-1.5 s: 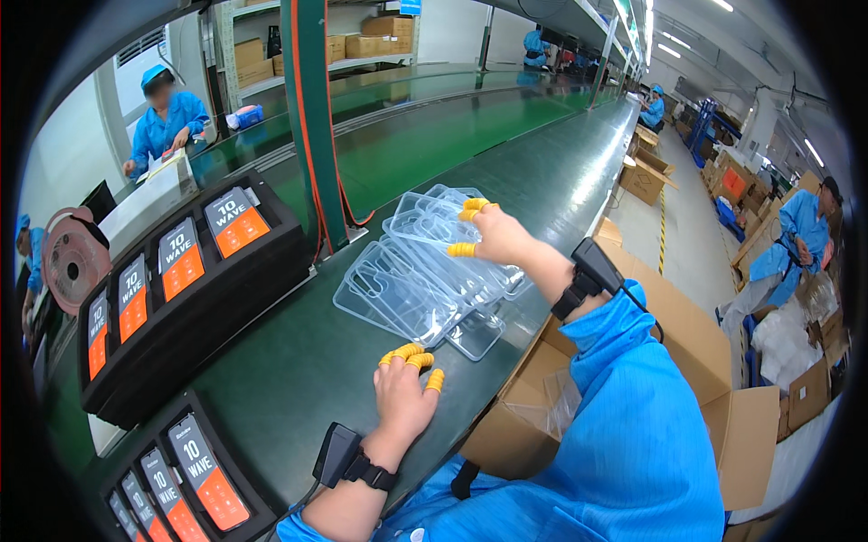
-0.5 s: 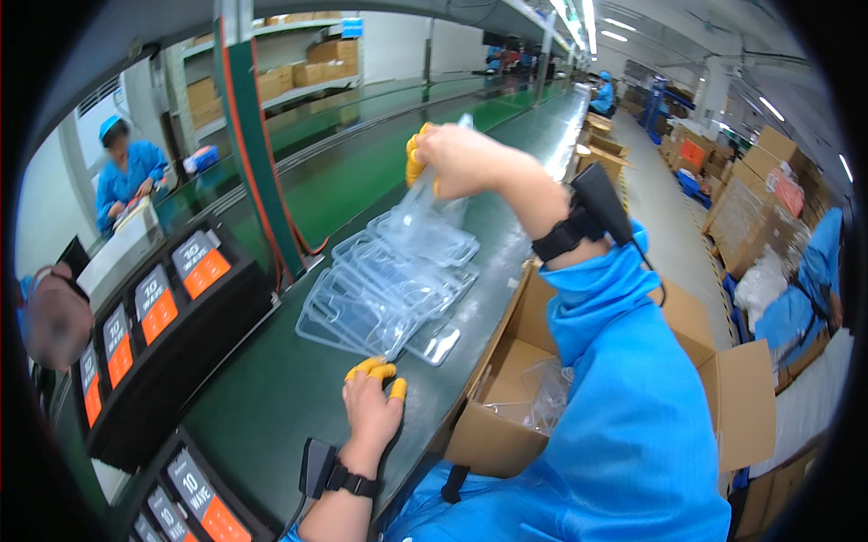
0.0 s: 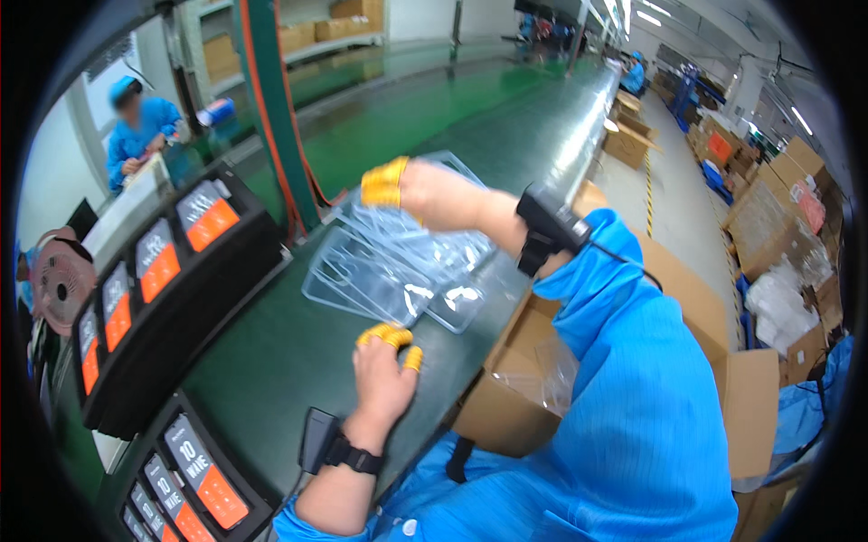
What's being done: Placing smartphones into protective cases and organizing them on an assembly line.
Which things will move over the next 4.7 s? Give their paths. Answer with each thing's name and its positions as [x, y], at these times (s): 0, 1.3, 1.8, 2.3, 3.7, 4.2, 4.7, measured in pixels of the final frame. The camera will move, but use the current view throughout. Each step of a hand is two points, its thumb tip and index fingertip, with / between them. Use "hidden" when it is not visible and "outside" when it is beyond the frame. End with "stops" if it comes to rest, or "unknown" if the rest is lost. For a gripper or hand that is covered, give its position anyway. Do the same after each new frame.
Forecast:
bunch of clear phone cases: hidden [564, 373] [559, 370] [553, 372] [549, 308] [528, 179] [406, 204]
left hand: [414, 351]/[405, 335] [324, 338]/[332, 338] [338, 342]/[346, 343] [347, 336]/[353, 340] [376, 341]/[375, 346] [394, 342]/[388, 345] [399, 348]/[396, 348]
right hand: [410, 206]/[371, 203] [582, 361]/[586, 333] [573, 353]/[584, 330] [574, 349]/[580, 340] [571, 268]/[575, 251] [534, 123]/[534, 106] [403, 160]/[405, 149]

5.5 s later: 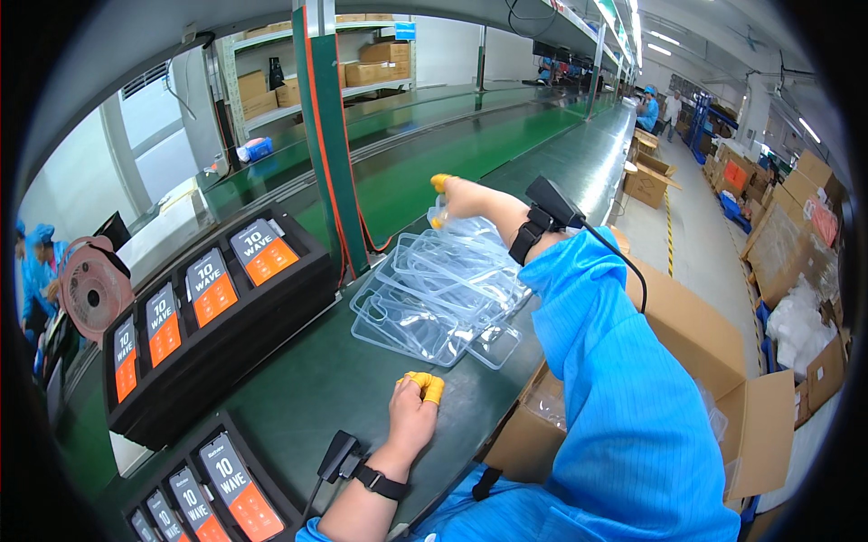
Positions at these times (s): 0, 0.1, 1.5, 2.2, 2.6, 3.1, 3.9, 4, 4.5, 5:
large bunch of clear phone cases: hidden hidden hidden [588, 432] [579, 427] [591, 423] [589, 410] [596, 408] [598, 405] [624, 403]
left hand: [437, 383]/[434, 383] [436, 383]/[433, 384] [432, 386]/[430, 386] [402, 387]/[403, 391] [406, 390]/[405, 396] [416, 392]/[412, 398] [428, 394]/[425, 395] [436, 392]/[433, 392] [449, 389]/[446, 387] [442, 378]/[439, 377]
right hand: [436, 218]/[433, 182] [453, 236]/[444, 214] [553, 220]/[559, 210] [583, 420]/[592, 405] [571, 406]/[578, 401] [574, 432]/[579, 426] [596, 445]/[594, 434] [606, 446]/[603, 435] [633, 443]/[625, 433] [647, 369]/[639, 358]

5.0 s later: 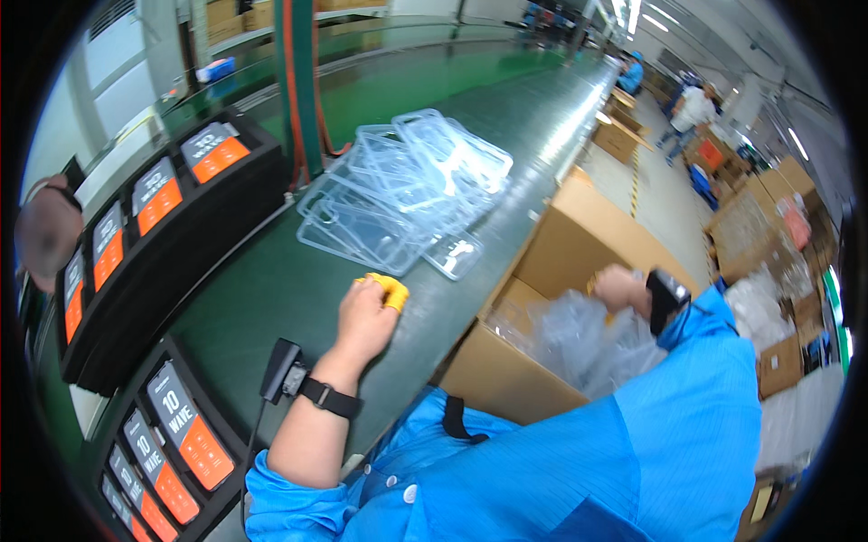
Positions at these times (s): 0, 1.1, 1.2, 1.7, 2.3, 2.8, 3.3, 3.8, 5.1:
large bunch of clear phone cases: [586, 339] [445, 148] [388, 194] [371, 210] [391, 208] [422, 181] stops
single clear phone case: hidden hidden hidden hidden hidden [430, 235] [386, 268] [368, 268] [359, 279]
left hand: [400, 292]/[396, 291] [324, 244]/[322, 211] [290, 249]/[286, 225] [308, 249]/[271, 244] [339, 236]/[298, 235] [387, 199]/[337, 208] [342, 230]/[306, 227] [314, 241]/[278, 233] [372, 242]/[355, 214]
right hand: [611, 307]/[603, 296] [500, 114]/[492, 95] [416, 151]/[425, 145] [411, 153]/[430, 124] [437, 202]/[457, 171] [469, 167]/[483, 145] [415, 258]/[422, 226] [393, 249]/[392, 227] [403, 228]/[396, 214]

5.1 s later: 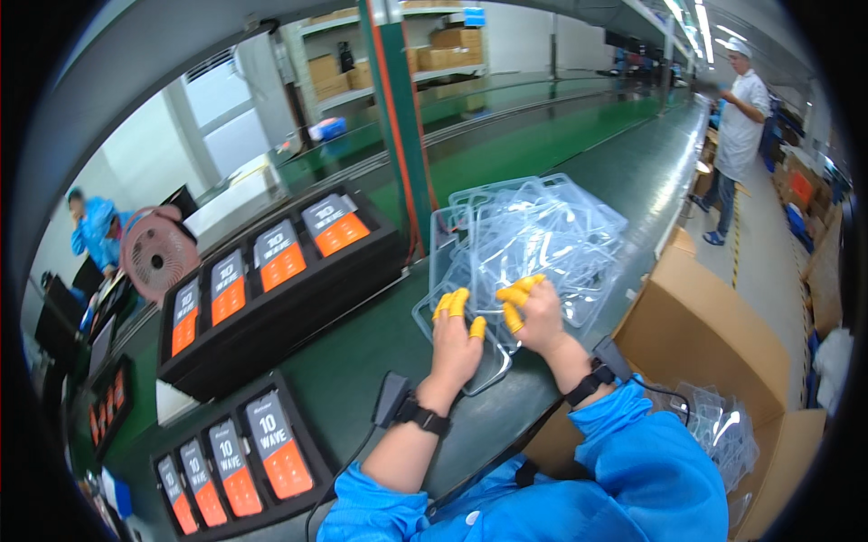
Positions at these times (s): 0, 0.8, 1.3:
single clear phone case: [464, 346] [429, 350] [429, 350]
left hand: [478, 315]/[465, 288] [174, 491]/[164, 500] outside/[183, 537]
right hand: [506, 305]/[501, 292] [391, 439]/[387, 395] [329, 415]/[346, 393]

